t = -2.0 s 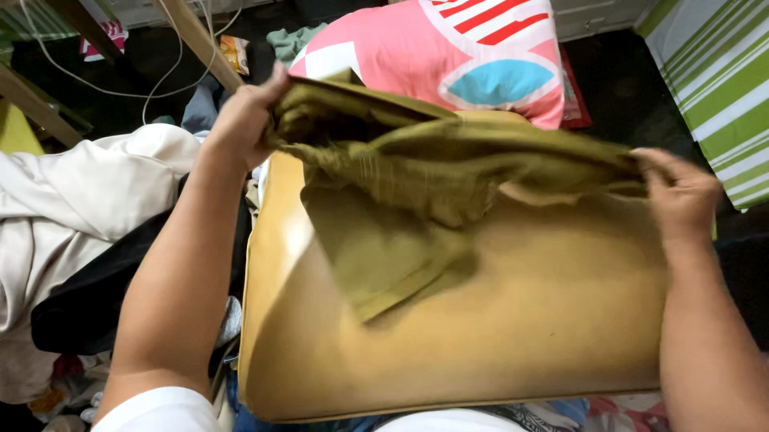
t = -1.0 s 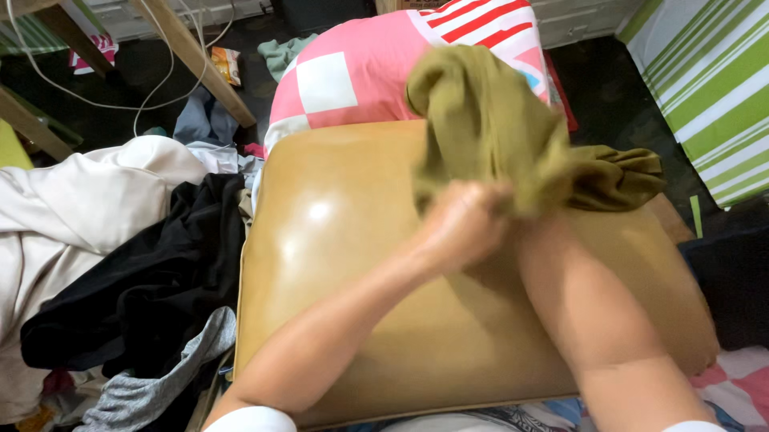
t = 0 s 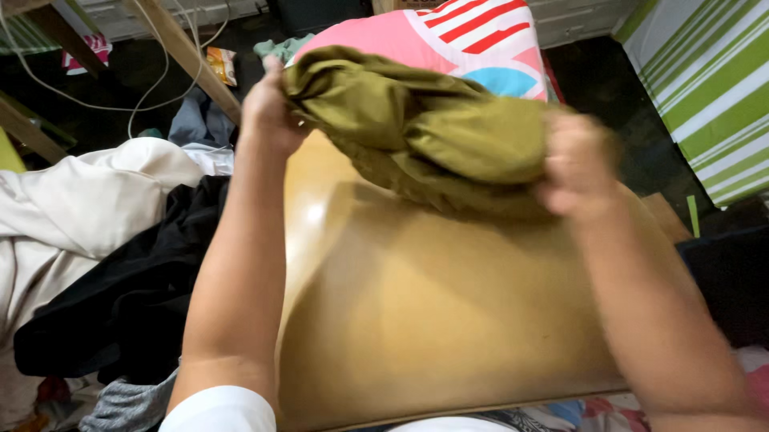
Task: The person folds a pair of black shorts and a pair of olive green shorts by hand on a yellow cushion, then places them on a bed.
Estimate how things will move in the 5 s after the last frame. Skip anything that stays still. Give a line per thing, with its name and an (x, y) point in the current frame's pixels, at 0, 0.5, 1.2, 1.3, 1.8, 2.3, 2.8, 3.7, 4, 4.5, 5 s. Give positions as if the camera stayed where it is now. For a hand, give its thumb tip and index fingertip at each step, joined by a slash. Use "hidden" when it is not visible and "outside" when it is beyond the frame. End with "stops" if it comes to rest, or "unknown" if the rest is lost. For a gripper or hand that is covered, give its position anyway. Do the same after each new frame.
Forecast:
olive green shorts: (427, 134) (483, 118) (481, 150) (487, 157) (501, 176) (498, 178) (506, 206) (414, 246) (438, 249) (416, 170) (408, 157)
left hand: (263, 56)/(306, 61) (291, 75)/(305, 69) (387, 84)/(401, 75) (427, 126)/(417, 94) (432, 175)/(447, 142) (443, 176)/(453, 165) (503, 281)/(527, 264) (308, 155)/(304, 150) (307, 109)/(336, 124) outside (302, 13)/(325, 1)
right hand: (539, 105)/(522, 102) (692, 94)/(719, 64) (452, 157)/(455, 98) (454, 138)/(444, 116) (497, 156)/(476, 140) (518, 179)/(497, 153) (464, 132)/(455, 132) (449, 204)/(445, 138) (419, 137)/(412, 101) outside/(550, 3) (546, 173)/(509, 164)

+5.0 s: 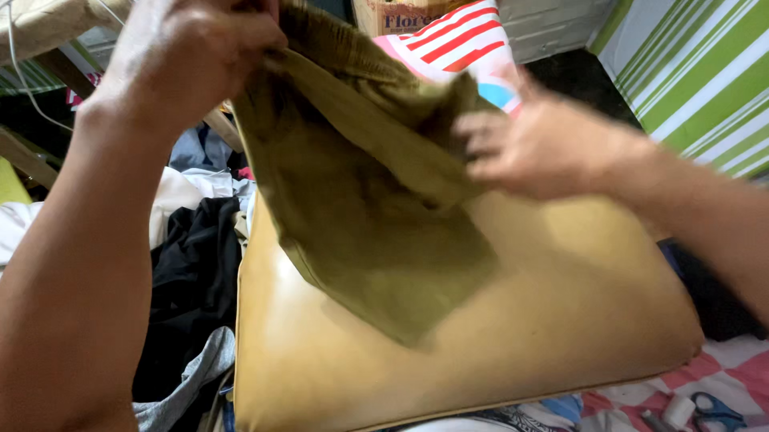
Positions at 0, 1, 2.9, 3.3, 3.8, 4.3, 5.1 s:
olive green shorts: (367, 174) (376, 161) (416, 201) (416, 252) (427, 251) (420, 246) (400, 214)
left hand: (253, 55)/(271, 44) (223, 77)/(235, 70) (256, 91)/(252, 92) (306, 179)/(287, 185) (382, 161)/(350, 141) (302, 197)/(276, 194) (339, 208)/(327, 184)
right hand: (499, 177)/(464, 172) (498, 134)/(490, 114) unknown

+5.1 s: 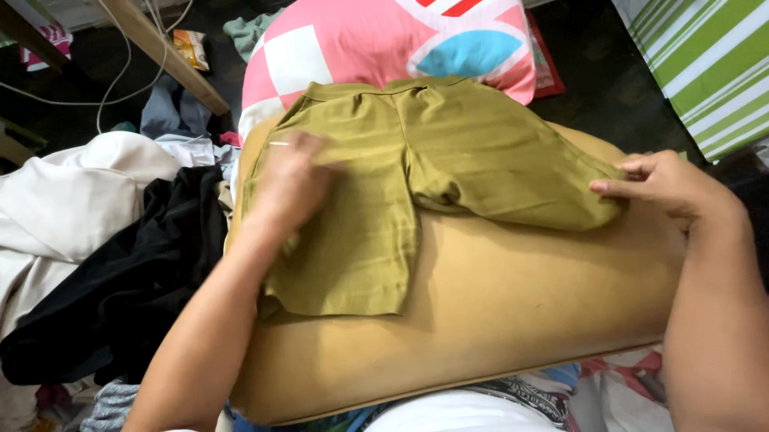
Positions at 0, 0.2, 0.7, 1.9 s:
olive green shorts: (402, 180) (405, 172) (413, 167) (417, 169)
left hand: (337, 173)/(323, 146) (422, 242)/(420, 211) (463, 169)/(466, 168) (490, 232)/(504, 198)
right hand: (596, 183)/(602, 172) (598, 160)/(595, 145) (629, 135)/(614, 108) (691, 147)/(685, 139)

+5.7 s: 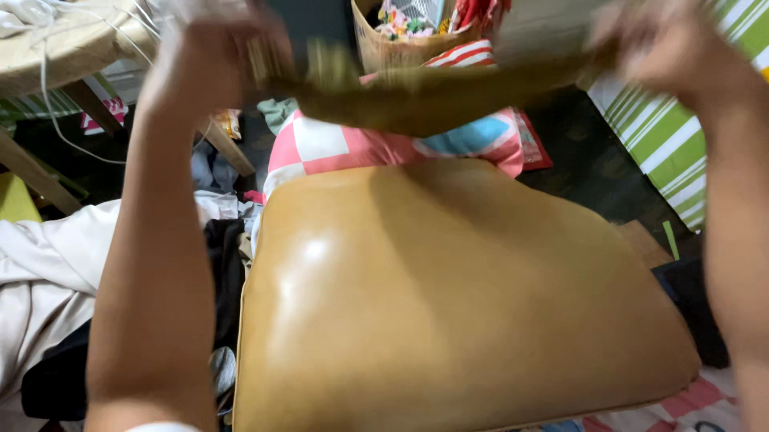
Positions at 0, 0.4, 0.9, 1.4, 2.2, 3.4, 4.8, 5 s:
olive green shorts: (427, 98) (428, 242) (431, 242) (426, 242) (408, 85) (424, 248) (423, 297) (424, 277)
right hand: (601, 82)/(584, 74) (488, 201)/(477, 184) (481, 201)/(475, 186) (475, 177)/(503, 173) (558, 54)/(544, 58) (510, 245)/(514, 210) (503, 255)/(508, 221) (504, 255)/(510, 220)

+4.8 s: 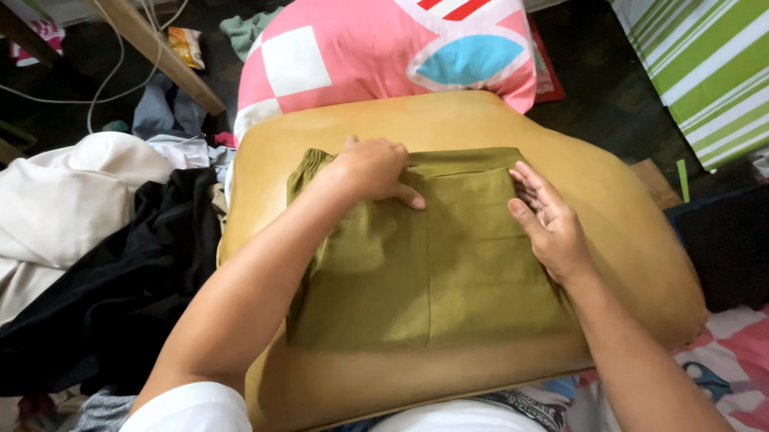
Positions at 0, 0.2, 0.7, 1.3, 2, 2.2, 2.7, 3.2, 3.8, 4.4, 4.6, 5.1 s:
olive green shorts: (427, 250) (427, 229) (413, 224) (413, 211) (404, 211) (393, 215) (377, 200) (409, 210) (418, 209) (426, 217) (422, 209) (406, 231)
left hand: (423, 203)/(400, 170) (409, 162)/(389, 142) (395, 160)/(371, 148) (416, 259)/(400, 193) (307, 214)/(312, 199) (291, 194)/(313, 180) (290, 183)/(321, 140) (435, 228)/(421, 144) (440, 238)/(431, 174) (433, 138)/(422, 106) (412, 130)/(390, 128) (375, 161)/(352, 173)
right hand: (514, 203)/(520, 165) (516, 202)/(522, 164) (441, 273)/(427, 225) (439, 302)/(427, 230) (390, 197)/(394, 152) (376, 198)/(387, 153) (345, 295)/(362, 209) (434, 190)/(417, 170) (462, 153)/(470, 122) (444, 174)/(444, 148) (488, 146)/(485, 140) (426, 260)/(431, 203)

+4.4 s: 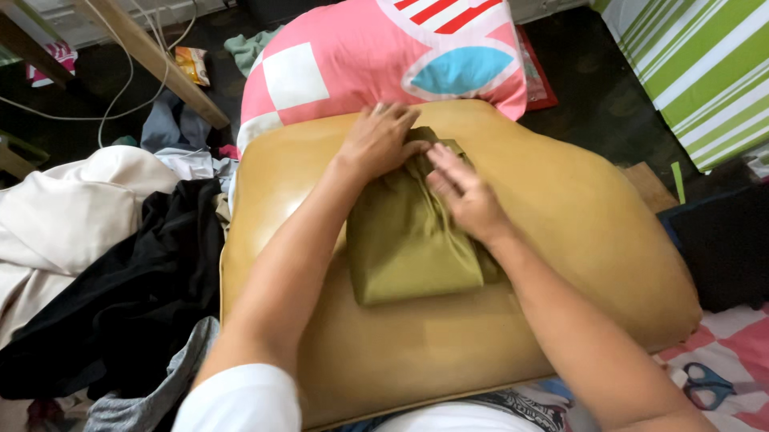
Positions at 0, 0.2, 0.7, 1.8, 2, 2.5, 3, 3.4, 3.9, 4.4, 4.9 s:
olive green shorts: (421, 222) (417, 214) (401, 236) (737, 226) outside outside outside outside outside outside outside
left hand: (425, 145)/(414, 114) (405, 138)/(384, 136) (369, 168)/(347, 181) (684, 157)/(693, 169) (707, 213)/(698, 204) (758, 230)/(751, 252) (729, 249)/(729, 225) (739, 295)/(732, 261) (708, 311)/(728, 275) (703, 311)/(721, 280) (694, 315)/(717, 282)
right hand: (436, 179)/(436, 154) (478, 152)/(476, 145) (419, 262)/(423, 207) outside outside outside outside outside outside (768, 335)/outside outside

